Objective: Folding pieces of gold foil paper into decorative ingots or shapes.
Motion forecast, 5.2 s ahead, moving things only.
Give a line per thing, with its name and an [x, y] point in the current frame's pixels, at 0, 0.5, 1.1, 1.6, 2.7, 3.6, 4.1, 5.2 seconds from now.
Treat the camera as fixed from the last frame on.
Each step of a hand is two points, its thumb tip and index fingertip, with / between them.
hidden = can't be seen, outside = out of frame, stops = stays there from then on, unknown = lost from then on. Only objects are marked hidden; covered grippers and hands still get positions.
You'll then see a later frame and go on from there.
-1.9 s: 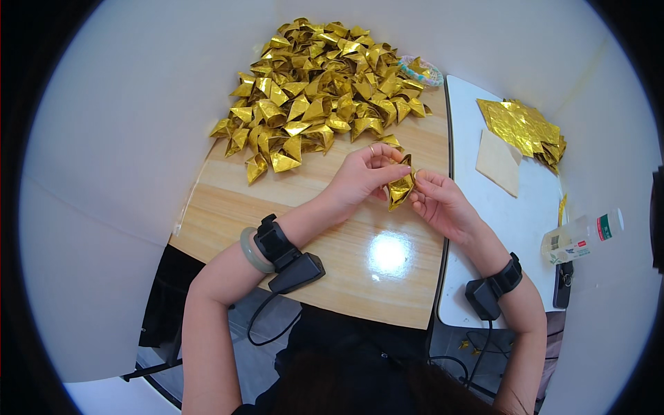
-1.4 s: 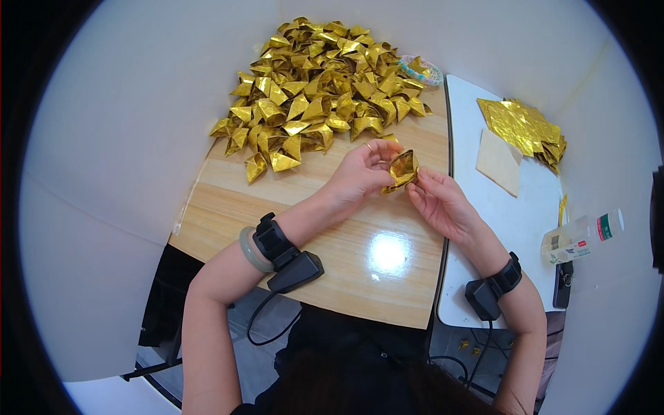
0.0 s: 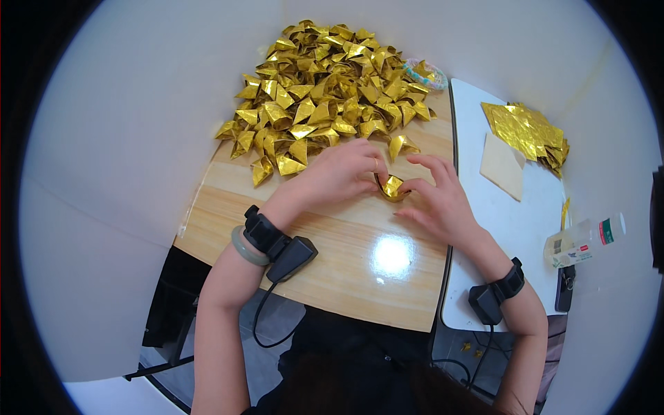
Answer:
gold foil ingot: [391, 187] [356, 91] hidden hidden hidden hidden hidden hidden
gold foil sheet with tan backing: [503, 166] [503, 166] [470, 155] [418, 178] [404, 183] [400, 194] [393, 193] [398, 201]
left hand: [374, 192]/[381, 183] [353, 127]/[351, 108] [391, 196]/[399, 184] [396, 173]/[396, 159] [380, 174]/[390, 159] [398, 185]/[398, 186] [384, 189]/[397, 175] [375, 183]/[378, 172]
right hand: [404, 211]/[411, 192] [435, 170]/[453, 139] [475, 161]/[482, 148] [452, 157]/[427, 151] [433, 189]/[433, 159] [435, 180]/[435, 156] [441, 200]/[422, 185] [420, 208]/[416, 197]

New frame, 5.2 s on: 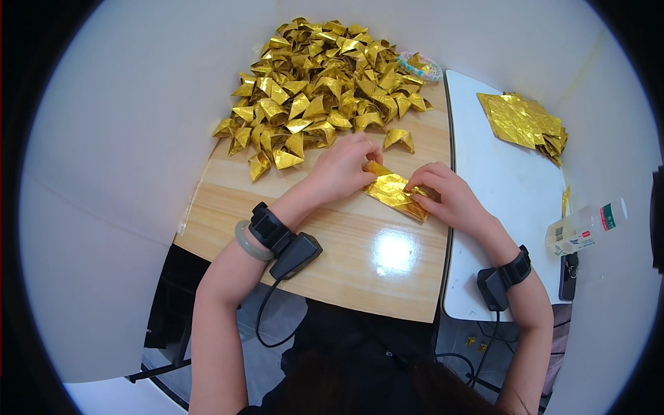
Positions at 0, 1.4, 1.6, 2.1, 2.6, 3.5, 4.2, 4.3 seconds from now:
gold foil sheet with tan backing: [395, 191] [391, 194] [391, 194] [402, 169] [393, 190] [394, 178] [407, 179] [405, 180]
left hand: [372, 175]/[375, 163] [369, 199]/[383, 182] [370, 201]/[386, 178] [384, 173]/[384, 161] [369, 209]/[378, 186] [383, 177]/[379, 171] [385, 192]/[406, 176] [387, 195]/[406, 175]
right hand: [418, 198]/[414, 187] [423, 203]/[420, 195] [416, 196]/[418, 185] [429, 179]/[422, 167] [420, 204]/[418, 186] [412, 181]/[408, 168] [427, 170]/[428, 156] [425, 169]/[426, 154]

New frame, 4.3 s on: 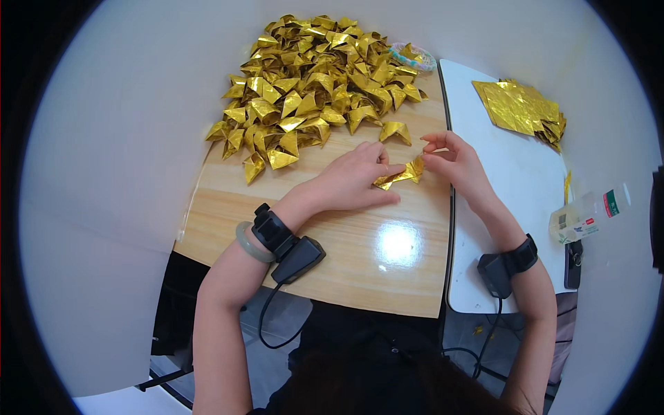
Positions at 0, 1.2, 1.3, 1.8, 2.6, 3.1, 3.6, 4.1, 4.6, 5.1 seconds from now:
gold foil sheet with tan backing: [404, 173] [388, 173] [391, 177] [381, 191] [397, 158] [406, 185] [407, 183] [394, 189] [395, 184] [402, 169]
left hand: [386, 190]/[405, 169] [374, 160]/[376, 158] [379, 165]/[380, 165] [385, 186]/[397, 155] [387, 148]/[388, 143] [391, 184]/[391, 179] [389, 196]/[390, 190] [390, 198]/[381, 181] [390, 194]/[383, 177] [396, 169]/[396, 152]
right hand: [424, 161]/[424, 146] [418, 178]/[413, 171] [415, 178]/[410, 170] [397, 187]/[401, 179] [401, 171]/[402, 160] [422, 179]/[414, 173] [418, 168]/[418, 147] [416, 192]/[414, 185] [413, 188]/[416, 179] [410, 174]/[418, 164]

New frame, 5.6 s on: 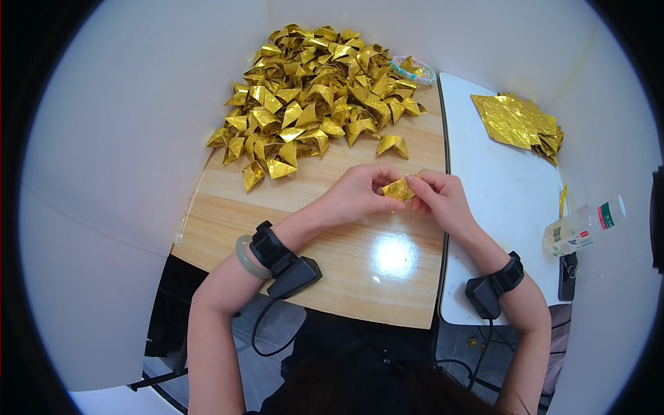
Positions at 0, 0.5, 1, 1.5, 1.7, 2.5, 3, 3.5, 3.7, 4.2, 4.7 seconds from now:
gold foil sheet with tan backing: [398, 190] [404, 184] [404, 185] [406, 182] [410, 182] [409, 186] [411, 185] [408, 185] [407, 187] [408, 181] [409, 177]
left hand: [401, 201]/[401, 189] [399, 185]/[396, 168] [397, 188]/[394, 175] [399, 185]/[399, 171] [396, 187]/[396, 173] [404, 184]/[401, 173] [400, 184]/[399, 171] [396, 183]/[398, 174] [396, 184]/[393, 176] [397, 183]/[399, 171] [395, 177]/[399, 158]
right hand: [406, 182]/[410, 201] [413, 171]/[410, 190] [407, 179]/[407, 185] [411, 176]/[403, 166] [415, 172]/[402, 168] [416, 173]/[409, 154] [414, 181]/[410, 155] [406, 195]/[407, 161] [408, 188]/[407, 158] [414, 173]/[397, 167] [420, 170]/[399, 169]

